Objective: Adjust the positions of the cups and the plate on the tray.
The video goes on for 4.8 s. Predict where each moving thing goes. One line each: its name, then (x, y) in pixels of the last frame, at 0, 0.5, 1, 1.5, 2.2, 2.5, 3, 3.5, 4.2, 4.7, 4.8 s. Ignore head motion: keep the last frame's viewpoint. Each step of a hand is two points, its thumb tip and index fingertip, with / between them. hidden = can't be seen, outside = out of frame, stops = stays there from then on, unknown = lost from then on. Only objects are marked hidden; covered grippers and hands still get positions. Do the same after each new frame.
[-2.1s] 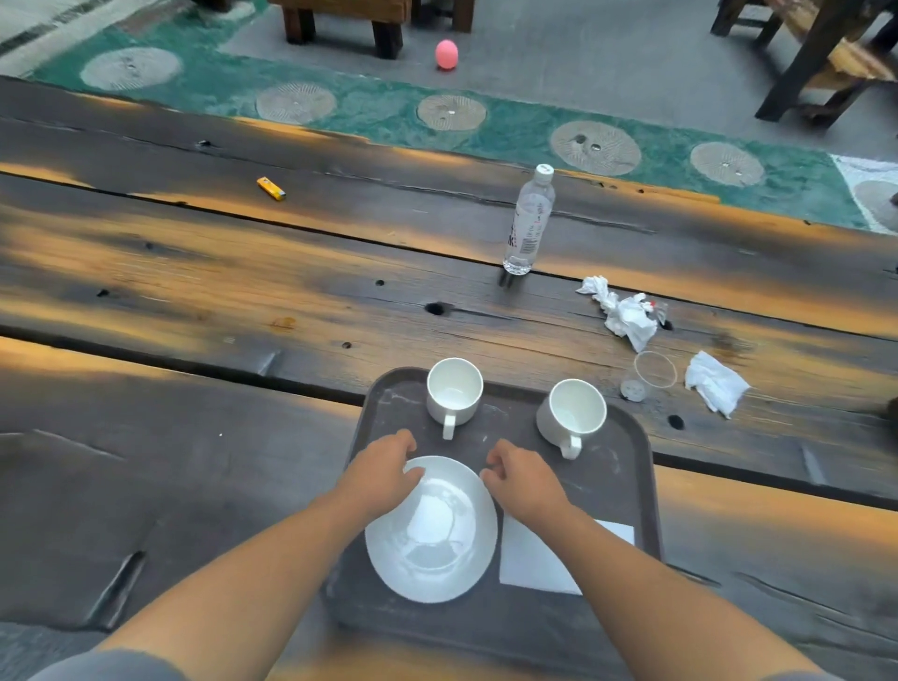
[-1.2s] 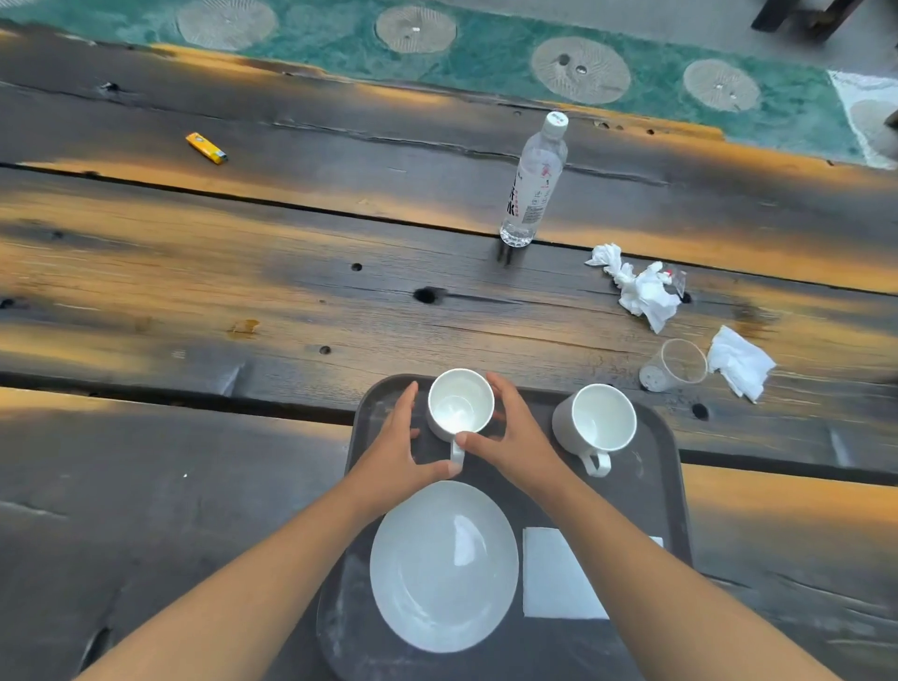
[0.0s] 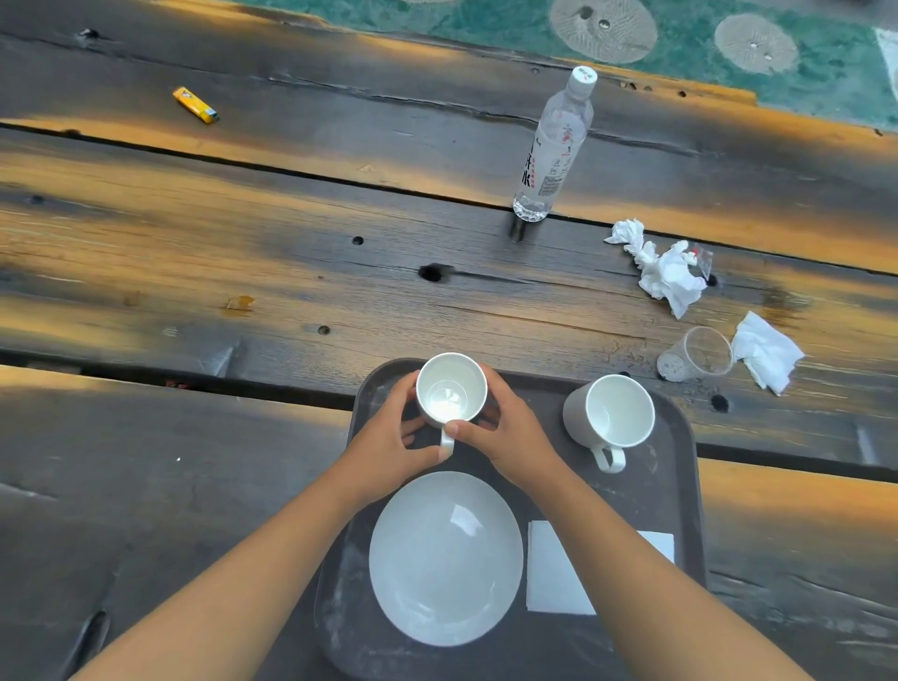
left hand: (457, 454)/(433, 373) (458, 452)/(429, 372) (425, 470)/(411, 421) (479, 482)/(473, 454) (600, 480)/(564, 420) (619, 474)/(572, 392) (628, 470)/(595, 386) (633, 471)/(600, 391) (644, 473)/(609, 390) stops
right hand: (445, 429)/(459, 366) (446, 431)/(460, 369) (467, 467)/(498, 402) (551, 511)/(557, 455) (656, 468)/(658, 438) (628, 450)/(646, 399) (611, 450)/(623, 391) (617, 449)/(625, 389) (628, 451)/(633, 390) stops

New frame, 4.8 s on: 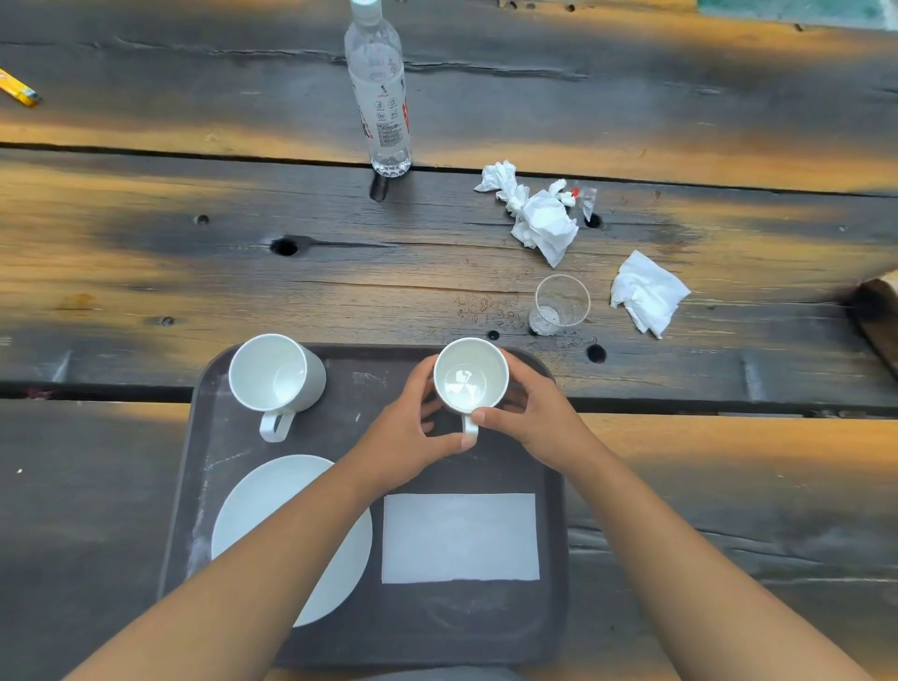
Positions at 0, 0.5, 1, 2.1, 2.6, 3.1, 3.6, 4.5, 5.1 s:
left hand: (478, 440)/(453, 356) (478, 440)/(445, 357) (435, 462)/(404, 386) (290, 515)/(277, 466) (225, 527)/(206, 529) (229, 537)/(208, 548) (209, 531)/(202, 543) (216, 521)/(214, 527) (214, 521)/(209, 531)
right hand: (471, 417)/(478, 351) (472, 418)/(477, 353) (492, 437)/(517, 387) (374, 516)/(394, 470) (366, 515)/(385, 525) (376, 529)/(378, 546) (360, 530)/(360, 552) (362, 518)/(361, 543) (358, 521)/(360, 545)

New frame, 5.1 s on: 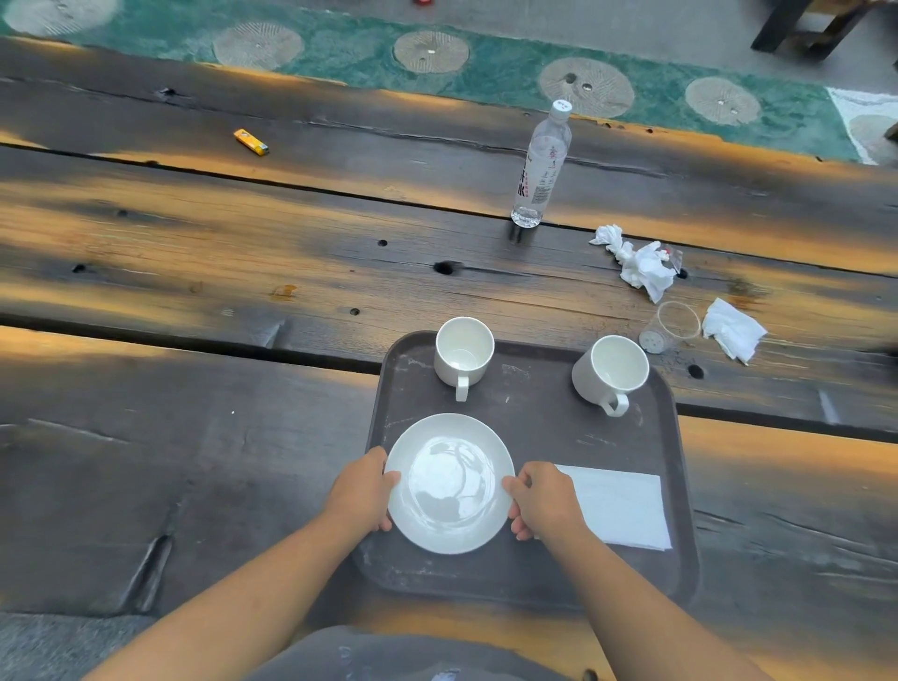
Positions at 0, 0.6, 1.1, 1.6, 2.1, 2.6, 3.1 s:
left hand: (391, 470)/(386, 478) (453, 466)/(443, 470) (554, 484)/(542, 491) (586, 519)/(571, 484) (581, 531)/(569, 488) (580, 527)/(574, 484) (572, 526)/(575, 484)
right hand: (514, 481)/(521, 498) (568, 482)/(579, 498) (636, 505)/(637, 495) (631, 533)/(631, 481) (624, 540)/(625, 487) stops

